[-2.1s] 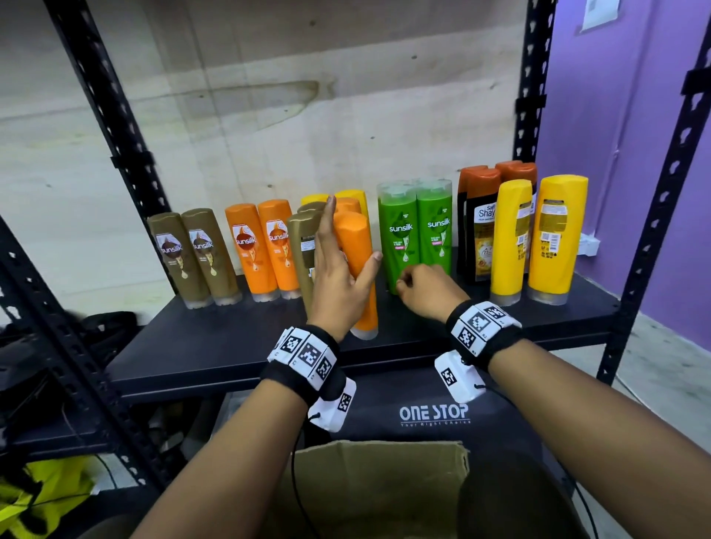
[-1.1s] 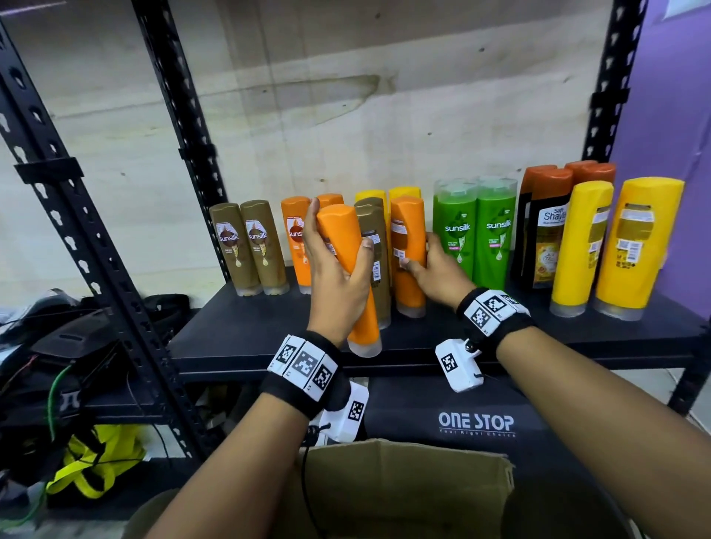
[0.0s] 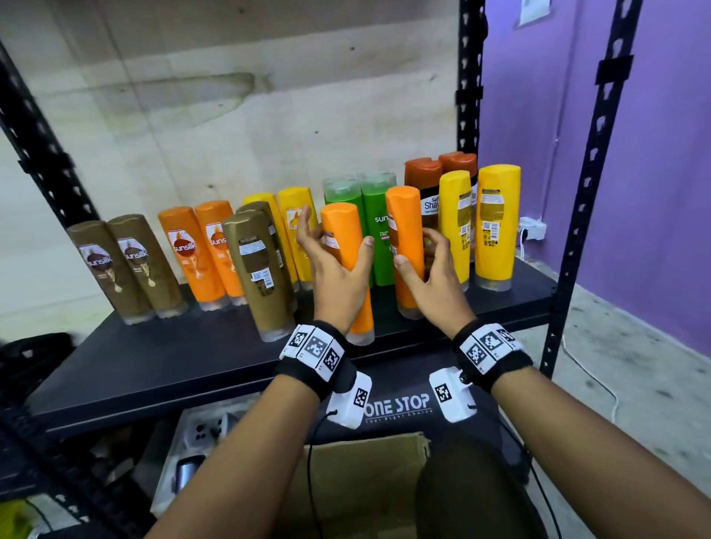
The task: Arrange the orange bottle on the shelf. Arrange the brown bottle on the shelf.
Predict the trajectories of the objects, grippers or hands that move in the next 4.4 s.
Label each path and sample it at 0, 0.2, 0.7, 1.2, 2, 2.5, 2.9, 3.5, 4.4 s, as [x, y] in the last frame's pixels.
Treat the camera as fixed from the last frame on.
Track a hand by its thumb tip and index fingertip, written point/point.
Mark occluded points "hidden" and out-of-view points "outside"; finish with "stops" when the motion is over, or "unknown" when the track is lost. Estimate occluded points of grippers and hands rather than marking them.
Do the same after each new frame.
orange Sunsilk bottle: [350, 273] [350, 272] [350, 268] [362, 263] [366, 261] [359, 247] [358, 245] [351, 195] [351, 195]
orange Sunsilk bottle: [408, 252] [409, 251] [406, 250] [411, 251] [407, 253] [395, 241] [393, 238] [389, 187] [389, 187]
brown Sunsilk bottle: [260, 277] [260, 277] [260, 277] [260, 277] [260, 277] [260, 277] [260, 277] [260, 277] [232, 279]
left hand: [366, 237]/[305, 207] [371, 251]/[317, 233] [376, 280]/[335, 275] [373, 280]/[356, 271] [369, 284]/[351, 265] [366, 267]/[340, 252] [367, 282]/[341, 265] [291, 294]/[288, 291] [250, 303]/[220, 294]
right hand: [400, 256]/[421, 229] [424, 247]/[422, 232] [422, 255]/[414, 243] [417, 260]/[423, 247] [403, 271]/[422, 249] [392, 271]/[414, 240] [391, 271]/[414, 243] [397, 276]/[403, 263] [283, 278]/[296, 254]

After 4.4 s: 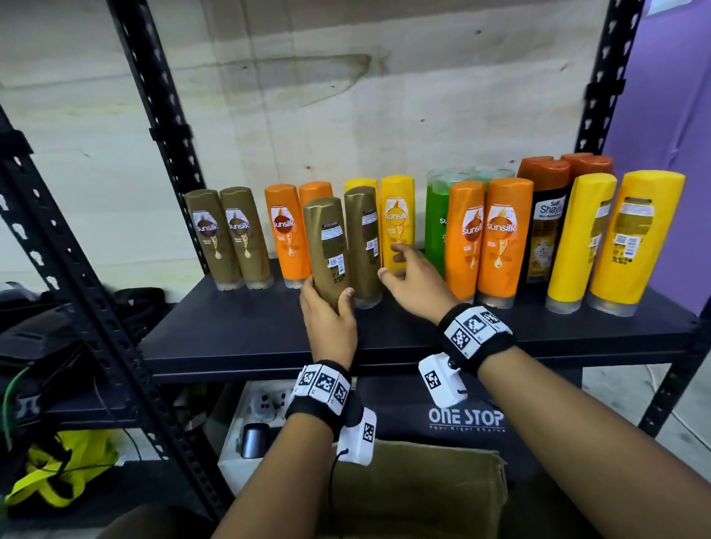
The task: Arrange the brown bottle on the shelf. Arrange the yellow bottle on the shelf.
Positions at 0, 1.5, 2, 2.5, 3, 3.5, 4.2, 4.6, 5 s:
brown Sunsilk bottle: [330, 261] [430, 265] [464, 266] [472, 259] stops
brown Sunsilk bottle: [364, 247] [488, 262] [524, 263] [527, 255] [540, 243] stops
yellow Sunsilk bottle: [634, 242] [634, 242] [634, 242] [634, 242] [634, 242] [634, 242] [635, 242] [650, 249] [678, 242]
left hand: [346, 288]/[317, 274] [445, 296]/[421, 274] [477, 297]/[451, 272] [488, 291]/[453, 261] [483, 293]/[477, 275] [613, 234]/[595, 205] [612, 232]/[563, 200] [622, 238]/[587, 225] [612, 217]/[587, 208]
right hand: [379, 267]/[392, 245] [476, 281]/[495, 256] [508, 282]/[525, 257] [505, 276]/[533, 244] [530, 286]/[544, 256] [657, 243]/[662, 233] [639, 222]/[668, 198] [650, 231]/[666, 219] [698, 209]/[691, 199]

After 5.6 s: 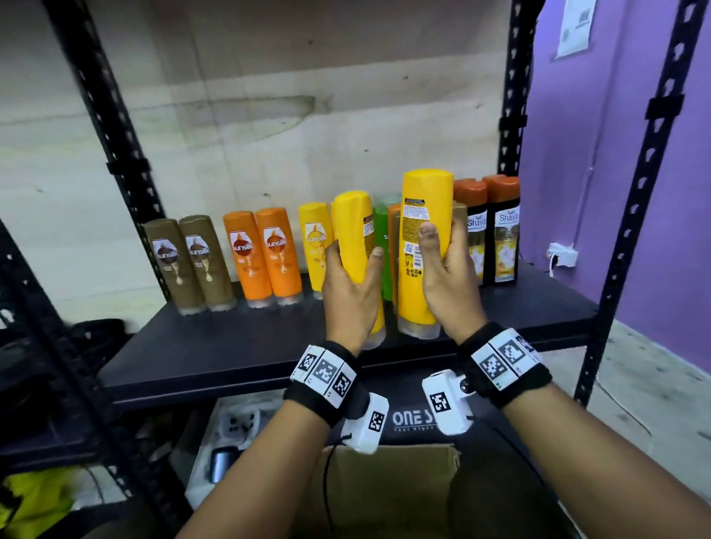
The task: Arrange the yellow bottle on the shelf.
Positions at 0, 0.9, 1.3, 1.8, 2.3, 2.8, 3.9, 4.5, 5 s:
yellow Sunsilk bottle: [359, 269] [319, 278] [317, 279] [317, 282] [317, 281] [316, 280] [314, 282] [314, 281] [316, 266]
yellow Sunsilk bottle: [424, 253] [361, 276] [362, 279] [352, 278] [354, 276] [354, 276] [353, 277] [349, 275] [346, 260]
left hand: [374, 249]/[355, 238] [338, 281]/[310, 270] [309, 279]/[311, 274] [293, 275]/[304, 274] [295, 278]/[301, 273] [320, 281]/[313, 277] [324, 269]/[292, 244] [322, 267]/[289, 235] [320, 254]/[296, 231]
right hand: [427, 224]/[426, 215] [354, 276]/[372, 252] [375, 273]/[368, 264] [344, 281]/[353, 274] [343, 285]/[364, 275] [356, 279]/[358, 274] [340, 271]/[376, 225] [341, 273]/[364, 211] [344, 256]/[359, 204]

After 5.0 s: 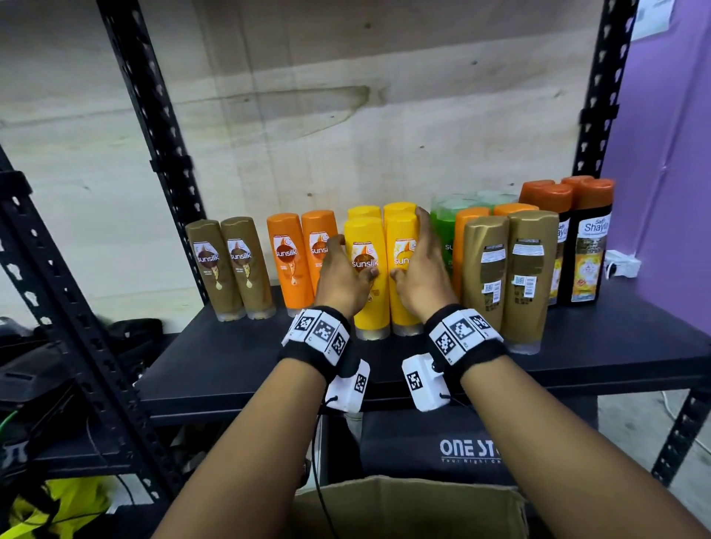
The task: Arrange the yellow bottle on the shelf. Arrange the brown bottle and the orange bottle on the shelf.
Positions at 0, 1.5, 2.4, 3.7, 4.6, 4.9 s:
brown Sunsilk bottle: [485, 278] [485, 278] [485, 278] [466, 294] [377, 289] [376, 285]
brown Sunsilk bottle: [530, 281] [530, 281] [530, 281] [519, 292] [428, 287] [420, 281]
yellow Sunsilk bottle: [368, 278] [368, 269] [360, 227] stops
yellow Sunsilk bottle: [404, 273] [403, 267] [420, 269] stops
left hand: [373, 265]/[346, 237] [373, 272]/[346, 238] [420, 306]/[411, 309] [475, 316]/[448, 289] [389, 309]/[363, 290] [388, 305]/[362, 286]
right hand: [401, 268]/[421, 209] [400, 269]/[421, 211] [462, 313]/[459, 319] [506, 311]/[529, 290] [420, 309]/[441, 285] [412, 304]/[432, 285]

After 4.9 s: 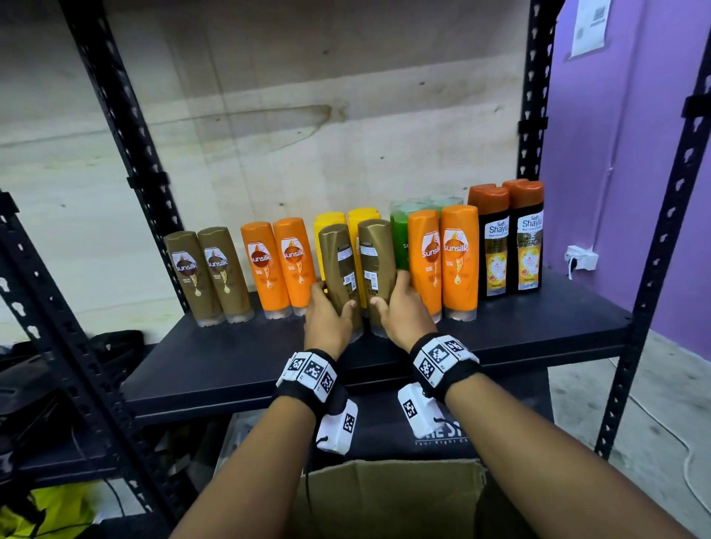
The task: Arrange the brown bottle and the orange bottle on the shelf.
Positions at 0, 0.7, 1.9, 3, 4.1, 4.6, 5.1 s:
orange Sunsilk bottle: [425, 266] [425, 266] [432, 264] [437, 279] [369, 283] [259, 301] [225, 313]
orange Sunsilk bottle: [460, 262] [460, 262] [460, 263] [482, 275] [425, 274] [324, 290] [289, 302]
left hand: [353, 300]/[330, 284] [348, 304]/[330, 290] [432, 292]/[414, 275] [451, 283]/[414, 265] [383, 268]/[352, 248] [278, 286]/[251, 267] [245, 301]/[218, 282]
right hand: [374, 297]/[392, 280] [379, 311]/[393, 290] [461, 295]/[476, 271] [469, 282]/[494, 261] [413, 269]/[430, 261] [312, 290]/[335, 276] [275, 305]/[301, 290]

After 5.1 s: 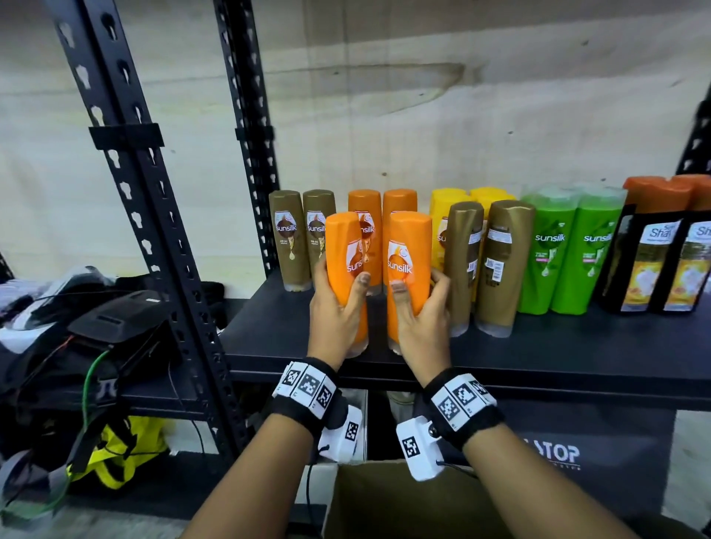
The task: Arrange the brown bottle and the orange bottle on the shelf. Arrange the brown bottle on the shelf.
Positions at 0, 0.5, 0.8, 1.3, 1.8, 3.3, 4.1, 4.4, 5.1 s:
orange Sunsilk bottle: [348, 284] [351, 283] [350, 284] [351, 282] [353, 285] [361, 255] [361, 251] stops
orange Sunsilk bottle: [409, 282] [400, 284] [401, 284] [400, 283] [400, 285] [395, 254] [393, 250] [394, 249] [406, 252]
left hand: [362, 273]/[332, 249] [366, 278]/[337, 268] [364, 279]/[340, 265] [347, 277]/[341, 269] [366, 289]/[342, 272] [378, 249]/[340, 219] [378, 245]/[342, 218] [378, 254]/[339, 218] [388, 304]/[376, 311]
right hand: [397, 283]/[421, 271] [407, 292]/[415, 277] [406, 293]/[414, 279] [401, 295]/[415, 279] [396, 291]/[415, 269] [390, 247]/[414, 193] [387, 242]/[416, 192] [391, 251]/[420, 197] [422, 302]/[426, 309]

